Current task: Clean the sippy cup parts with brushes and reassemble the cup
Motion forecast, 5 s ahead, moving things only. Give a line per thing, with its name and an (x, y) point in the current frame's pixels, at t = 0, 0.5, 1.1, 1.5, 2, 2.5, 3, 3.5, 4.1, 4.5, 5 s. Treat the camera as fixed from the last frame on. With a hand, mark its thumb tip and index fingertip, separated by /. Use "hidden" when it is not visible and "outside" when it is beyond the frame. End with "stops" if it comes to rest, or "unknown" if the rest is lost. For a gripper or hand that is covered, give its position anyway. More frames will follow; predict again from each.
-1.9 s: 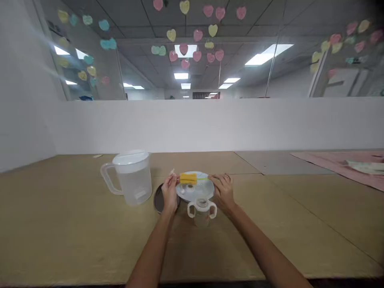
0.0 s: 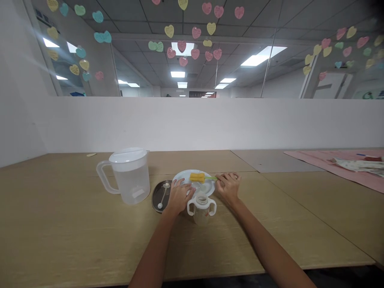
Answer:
clear dome cap: (192, 182) (192, 184) (182, 179) (183, 181) (187, 181) (190, 176) stops
left hand: (194, 190)/(195, 190) (196, 190)/(198, 187) (187, 181)/(182, 172) (189, 181)/(174, 167) (189, 186)/(179, 166) (192, 182)/(188, 171) (191, 183)/(188, 172) (190, 183)/(187, 172) (192, 182)/(187, 172) (190, 179)/(185, 170) (190, 179)/(184, 171)
right hand: (220, 179)/(215, 178) (220, 179)/(216, 178) (217, 181)/(214, 179) (218, 181)/(213, 179) (217, 182)/(214, 180) (215, 178)/(215, 176) (215, 178)/(214, 177) (214, 181)/(212, 179) (213, 177)/(213, 176) (212, 180)/(212, 179) (211, 180)/(211, 180)

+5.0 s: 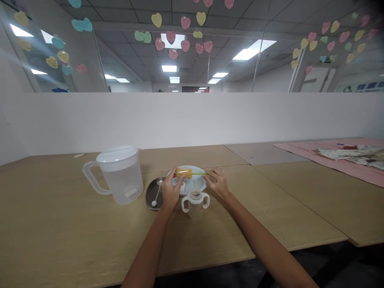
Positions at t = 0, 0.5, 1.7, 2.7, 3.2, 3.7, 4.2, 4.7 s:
yellow sponge brush with green handle: (191, 174) (191, 174) (198, 167) (197, 167) (198, 165) (195, 169) (198, 168) (194, 173)
clear dome cap: (181, 174) (180, 174) hidden (159, 186) stops
clear silicone nipple: hidden hidden (191, 183) (186, 179) (183, 176) (178, 176) stops
left hand: (183, 176)/(177, 168) (183, 178)/(178, 167) (162, 185)/(163, 179) (196, 184)/(197, 180) (185, 176)/(186, 174) (179, 176)/(181, 173) (175, 175)/(175, 172) (177, 176)/(176, 173)
right hand: (204, 175)/(204, 175) (205, 175)/(205, 176) (211, 172)/(211, 172) (210, 171)/(210, 172) (211, 171)/(210, 171) (209, 173)/(209, 173) (211, 173)/(210, 173) (208, 175)/(208, 175)

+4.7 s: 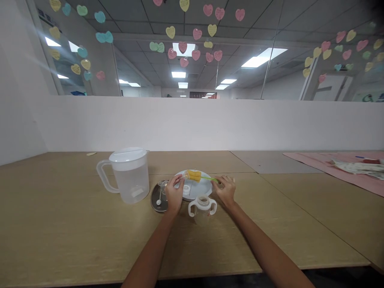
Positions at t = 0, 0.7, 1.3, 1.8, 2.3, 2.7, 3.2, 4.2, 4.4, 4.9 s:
yellow sponge brush with green handle: (200, 177) (204, 169) (201, 173) (204, 171) (200, 173) (200, 174) (196, 178) (198, 182) (197, 183) (198, 188)
left hand: (183, 179)/(182, 176) (183, 179)/(183, 177) (179, 179)/(185, 180) (181, 179)/(181, 175) (184, 181)/(184, 178) (178, 186)/(184, 183) (163, 187)/(168, 186) (166, 189)/(171, 187) (166, 187)/(169, 185) (189, 190)/(188, 193)

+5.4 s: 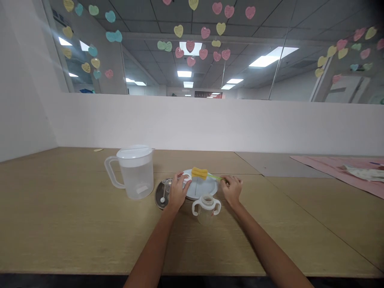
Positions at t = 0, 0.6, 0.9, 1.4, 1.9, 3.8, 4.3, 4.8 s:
yellow sponge brush with green handle: (206, 174) (199, 180) (204, 172) (203, 179) (205, 180) (207, 183) (207, 182) (207, 180)
white screw collar ring: (187, 178) (184, 178) (189, 177) (189, 176) (191, 178) (194, 181) stops
left hand: (189, 181)/(188, 178) (189, 183)/(185, 173) (191, 181)/(186, 172) (188, 180)/(187, 169) (191, 183)/(190, 172) (193, 186)/(194, 175) stops

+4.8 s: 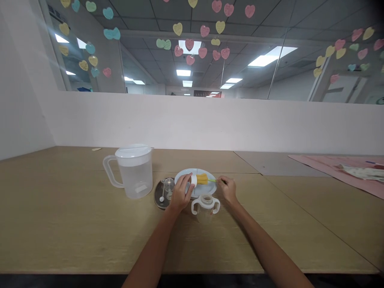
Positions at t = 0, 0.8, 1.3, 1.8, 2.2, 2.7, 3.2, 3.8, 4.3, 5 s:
yellow sponge brush with green handle: (206, 179) (206, 183) (206, 182) (208, 180) (212, 172) (214, 170) (204, 177) (197, 180) stops
clear sippy cup with white handles: (206, 207) (206, 207) (206, 207) (209, 208) (206, 193) (184, 177) stops
white screw collar ring: (193, 180) (171, 189) (171, 191) stops
left hand: (192, 185)/(192, 174) (172, 190)/(173, 183) (172, 192)/(170, 183) (214, 217)/(209, 199) (212, 199)/(200, 180) (189, 180)/(185, 169) (184, 183)/(191, 174) stops
right hand: (218, 179)/(216, 185) (221, 180)/(220, 184) (221, 179)/(220, 184) (222, 177)/(220, 183) (225, 174)/(222, 180) (223, 173)/(221, 180) (217, 178)/(218, 180) (209, 182)/(207, 180) (208, 182)/(205, 180) (207, 183)/(203, 182)

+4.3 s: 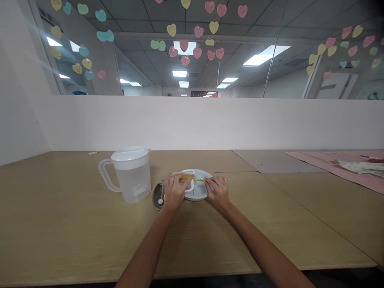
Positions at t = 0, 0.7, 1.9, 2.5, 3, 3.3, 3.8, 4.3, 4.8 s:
yellow sponge brush with green handle: (195, 179) (193, 181) (215, 178) (218, 182) (220, 186) (222, 189) stops
clear sippy cup with white handles: (183, 181) (181, 181) (183, 183) (212, 208) (207, 208) stops
weighted straw with round top: (162, 194) (162, 194) (162, 194) (162, 194) (162, 194) (168, 189) (177, 183) (186, 177) (192, 183)
thin wire straw brush: (194, 185) (194, 185) (194, 185) (194, 185) (194, 185) (194, 185) (201, 175) (203, 143) (193, 158)
left hand: (181, 185)/(193, 176) (180, 185)/(190, 176) (190, 191)/(173, 174) (215, 219)/(211, 194) (184, 188)/(181, 182) (165, 186)/(165, 189) (163, 182)/(162, 187) (185, 179)/(183, 177) (191, 186)/(192, 185)
right hand: (206, 183)/(203, 181) (206, 183)/(201, 183) (225, 186)/(222, 184) (221, 188)/(220, 188) (222, 182)/(220, 181) (202, 178)/(198, 177) (201, 174)/(196, 174) (199, 161)/(198, 153) (192, 170)/(191, 169)

